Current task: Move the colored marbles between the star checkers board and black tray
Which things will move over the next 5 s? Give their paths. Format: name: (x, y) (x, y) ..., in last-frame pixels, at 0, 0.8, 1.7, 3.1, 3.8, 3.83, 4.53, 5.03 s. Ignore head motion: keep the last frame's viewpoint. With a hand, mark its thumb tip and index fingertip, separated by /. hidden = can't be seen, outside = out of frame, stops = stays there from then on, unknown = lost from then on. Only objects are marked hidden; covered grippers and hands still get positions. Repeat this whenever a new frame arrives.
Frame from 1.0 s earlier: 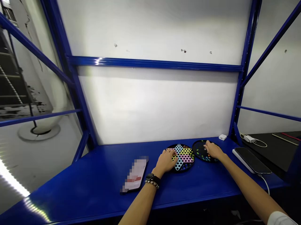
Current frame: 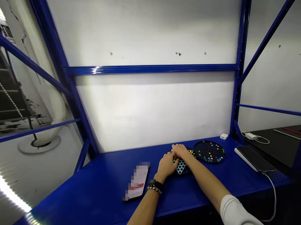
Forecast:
left hand: (177, 159)/(176, 159) (176, 157)/(175, 156) (174, 157)/(174, 152) stops
right hand: (172, 151)/(173, 149) (172, 149)/(172, 149) (179, 152)/(177, 152) (187, 149)/(187, 151) (187, 148)/(184, 149) (187, 147)/(184, 148) (199, 140)/(199, 141) (209, 143)/(211, 151)

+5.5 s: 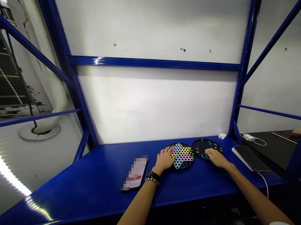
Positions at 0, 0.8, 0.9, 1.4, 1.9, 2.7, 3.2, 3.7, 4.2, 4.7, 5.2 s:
left hand: (175, 154)/(173, 148) (175, 154)/(173, 148) (175, 154)/(173, 148) (175, 154)/(173, 148) (175, 154)/(173, 148) (165, 142)/(165, 140) (160, 141)/(160, 138) (159, 141)/(161, 139) (160, 141)/(161, 139) (161, 141)/(162, 139) (164, 142)/(166, 140)
right hand: (206, 150)/(206, 156) (198, 154)/(199, 154) (198, 154)/(199, 154) (200, 154)/(201, 157) (200, 153)/(202, 159) unknown

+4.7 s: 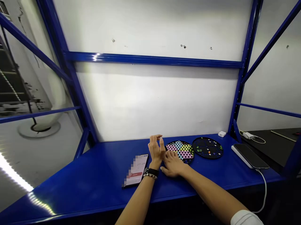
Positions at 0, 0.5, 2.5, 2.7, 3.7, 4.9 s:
left hand: (161, 139)/(162, 137) (164, 139)/(166, 137) (169, 141)/(171, 142) (170, 142)/(172, 142) (169, 141)/(171, 142) (164, 147)/(166, 146)
right hand: (160, 168)/(161, 158) (195, 142)/(196, 139) (201, 137)/(203, 138) (201, 137)/(202, 137) (194, 145)/(195, 146) (185, 136)/(187, 144)

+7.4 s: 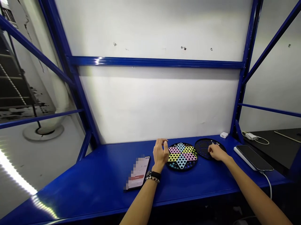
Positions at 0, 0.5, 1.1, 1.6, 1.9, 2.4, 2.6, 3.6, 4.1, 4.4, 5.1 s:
round black tray lid with printed game face: (210, 149) (210, 149) (210, 149) (210, 149) (213, 147) (184, 147) (181, 156) stops
left hand: (166, 141)/(168, 142) (165, 141)/(168, 142) (162, 142)/(166, 144) (164, 142)/(168, 144) (165, 142)/(169, 144) (163, 141)/(166, 141) (164, 143)/(165, 146) (179, 156)/(177, 148) (180, 155)/(179, 147) unknown
right hand: (212, 153)/(209, 153) (205, 146)/(203, 147) (166, 150)/(165, 151) (197, 151)/(198, 151) (206, 154)/(206, 156) (197, 131)/(195, 136) (191, 140)/(190, 144) (177, 155)/(178, 147) (178, 155)/(178, 146) (180, 153)/(185, 143) (185, 149)/(190, 145)

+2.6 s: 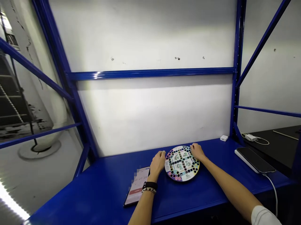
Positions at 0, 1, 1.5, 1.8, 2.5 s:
left hand: (163, 151)/(165, 155) (180, 163)/(177, 155) (180, 162)/(179, 154) unknown
right hand: (190, 145)/(190, 150) (178, 163)/(178, 153) (178, 163)/(178, 153) (181, 160)/(185, 149) (185, 156)/(190, 151)

